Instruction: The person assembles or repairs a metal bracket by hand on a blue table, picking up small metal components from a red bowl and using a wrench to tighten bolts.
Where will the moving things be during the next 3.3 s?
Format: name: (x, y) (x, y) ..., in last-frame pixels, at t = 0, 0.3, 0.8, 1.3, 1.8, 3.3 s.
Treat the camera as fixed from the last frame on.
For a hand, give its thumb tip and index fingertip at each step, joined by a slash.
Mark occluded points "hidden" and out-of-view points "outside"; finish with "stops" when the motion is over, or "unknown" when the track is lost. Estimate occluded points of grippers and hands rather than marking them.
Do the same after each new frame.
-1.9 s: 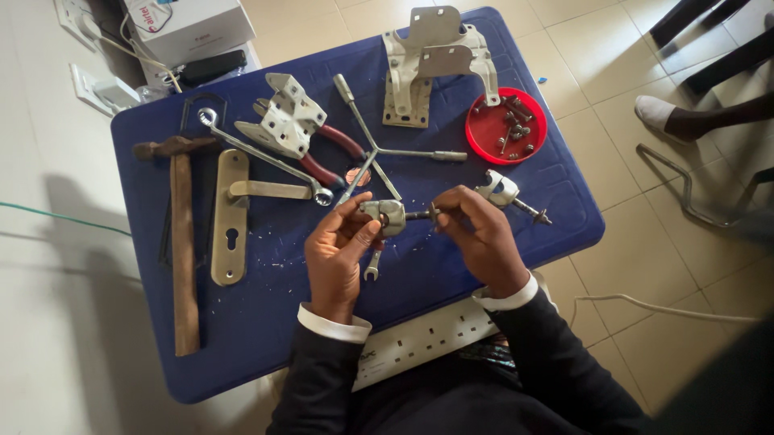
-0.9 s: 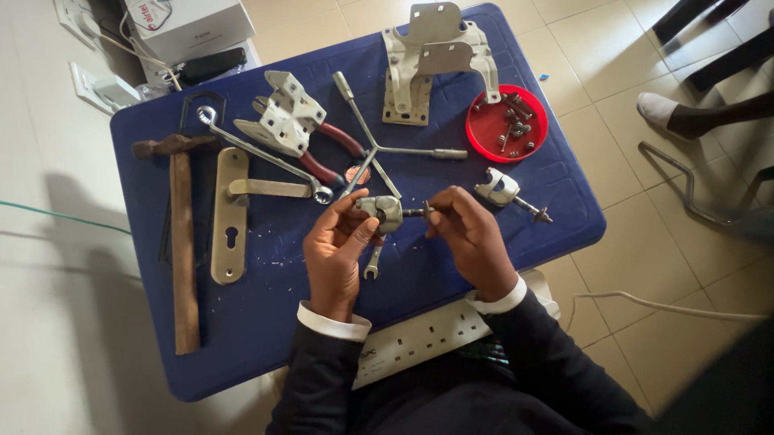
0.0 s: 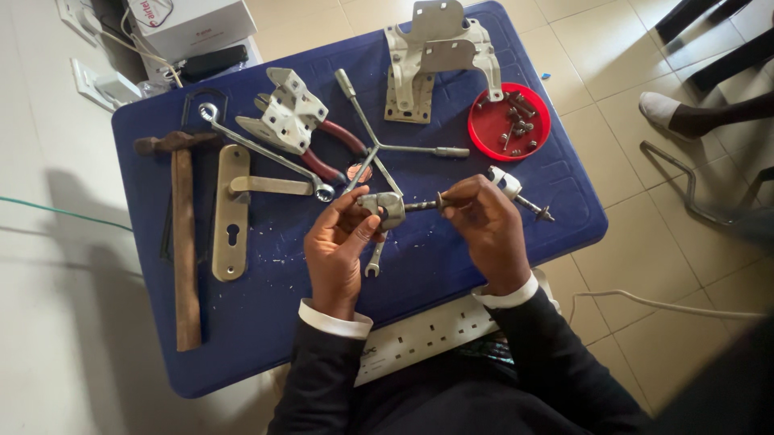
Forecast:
metal clamp with long bolt: (386, 210) (383, 212) (380, 209) (381, 211) (388, 215) (473, 212)
left hand: (377, 216)/(365, 191) (376, 217)/(366, 190) (367, 215)/(357, 189) (370, 218)/(359, 192) (378, 223)/(367, 195) (467, 217)/(460, 190)
right hand: (445, 213)/(446, 201) (433, 218)/(434, 207) (445, 211)/(447, 204) (447, 210)/(450, 204) (444, 207)/(444, 211) (538, 222)/(547, 201)

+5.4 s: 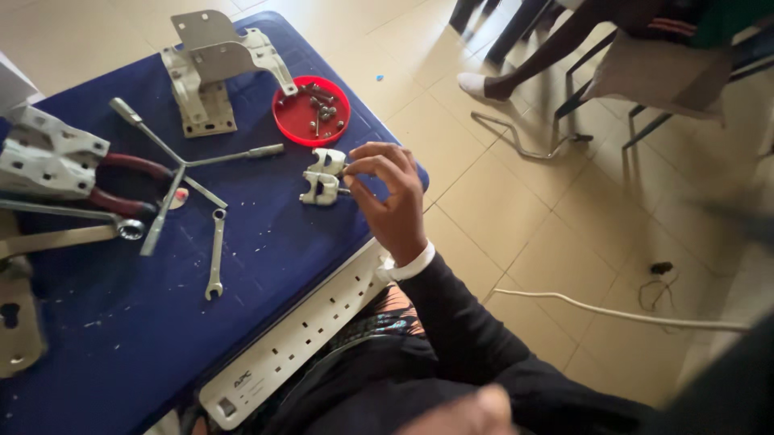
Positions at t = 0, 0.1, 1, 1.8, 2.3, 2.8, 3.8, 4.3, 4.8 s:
small combination wrench: (216, 254) (216, 254) (208, 241) (248, 215) (264, 222) (258, 226) (207, 205) (229, 213) (229, 213)
pivot bracket with curved slots: (48, 153) (48, 153) (48, 153) (48, 153) (47, 124) (45, 117) (127, 235) (127, 233) (149, 225)
H-shaped metal mounting bracket: (224, 56) (224, 56) (224, 56) (224, 56) (224, 56) (224, 56) (224, 56) (206, 28) (200, 13)
right hand: (350, 179)/(352, 173) (348, 180)/(351, 173) (248, 273)/(241, 260) (264, 223)/(252, 224) (265, 220)/(249, 220) (263, 226)/(248, 220) (263, 214)/(226, 178) (234, 66)/(209, 19) (215, 19)/(203, 7)

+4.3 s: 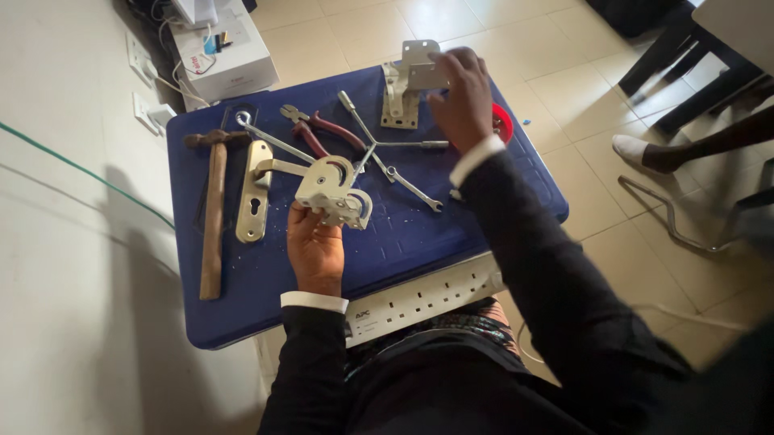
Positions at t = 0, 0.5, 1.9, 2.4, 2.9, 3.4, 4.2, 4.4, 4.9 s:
pivot bracket with curved slots: (333, 193) (347, 193) (322, 125) (311, 127) stops
H-shaped metal mounting bracket: (422, 70) (414, 60) (394, 180) (397, 171) (374, 179) (353, 218) (363, 188) (362, 195) (346, 189)
left hand: (316, 206)/(311, 194) (319, 205)/(317, 197) (321, 131)/(314, 102) (335, 176)/(325, 142) (358, 206)/(343, 165) (365, 215)/(338, 170) (341, 215)/(354, 198) (337, 206)/(350, 198) (321, 204)/(337, 191)
right hand: (434, 98)/(432, 64) (425, 65)/(420, 56) (433, 180)/(407, 163) (439, 171)/(411, 162) (420, 178)/(387, 172) (376, 242)/(367, 235) (375, 222)/(373, 214) (375, 228)/(371, 218) (431, 239)/(434, 229)

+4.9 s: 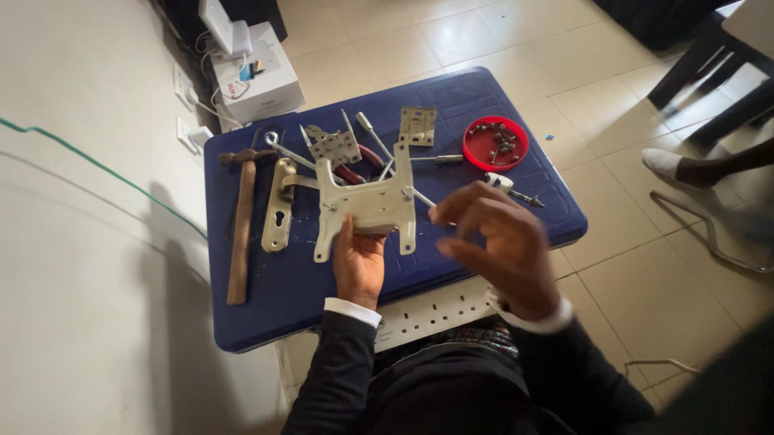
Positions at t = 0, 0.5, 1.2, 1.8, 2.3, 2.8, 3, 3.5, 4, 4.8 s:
small combination wrench: (424, 199) (424, 199) (424, 199) (407, 228) (424, 219) (420, 223) (419, 224) (422, 226) (427, 235) (418, 261)
H-shaped metal mounting bracket: (366, 203) (366, 206) (358, 217) (360, 215) (360, 211) (362, 211) (362, 213) (369, 213) (371, 215) (375, 227)
left hand: (342, 217)/(358, 205) (342, 219)/(356, 209) (328, 228)/(342, 230) (330, 225)/(345, 219) (331, 223)/(346, 218) (335, 222)/(348, 217) (336, 223)/(348, 214) (344, 226)/(352, 215) (342, 224)/(350, 214) (344, 212)/(352, 215)
right hand: (450, 251)/(453, 241) (527, 319)/(476, 316) (423, 225)/(419, 193) (431, 233)/(429, 214) (450, 223)/(439, 208) (450, 222)/(438, 211) (448, 223)/(438, 211) (447, 226)/(439, 215) (445, 233)/(434, 220) (447, 255)/(432, 247)

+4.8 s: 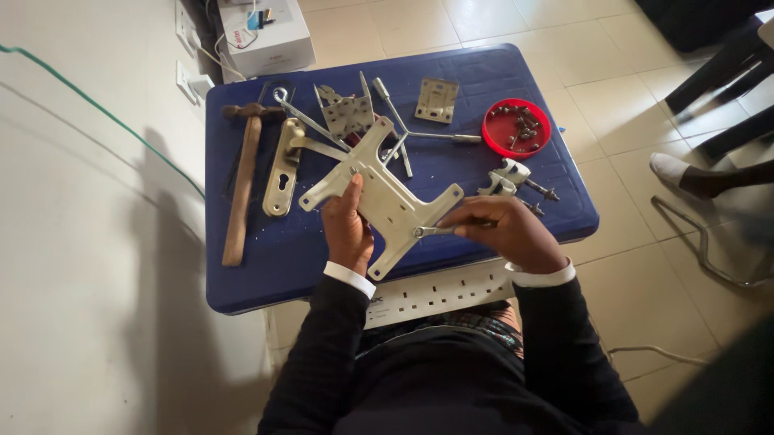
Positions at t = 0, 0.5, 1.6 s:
small combination wrench: (447, 230) (437, 207) (449, 211)
H-shaped metal mounting bracket: (383, 198) (367, 182) (377, 190)
left hand: (353, 179)/(361, 183) (331, 181)/(348, 179) (342, 176)/(352, 185)
right hand: (457, 234)/(442, 224) (440, 212)/(429, 196) (456, 217)/(444, 207)

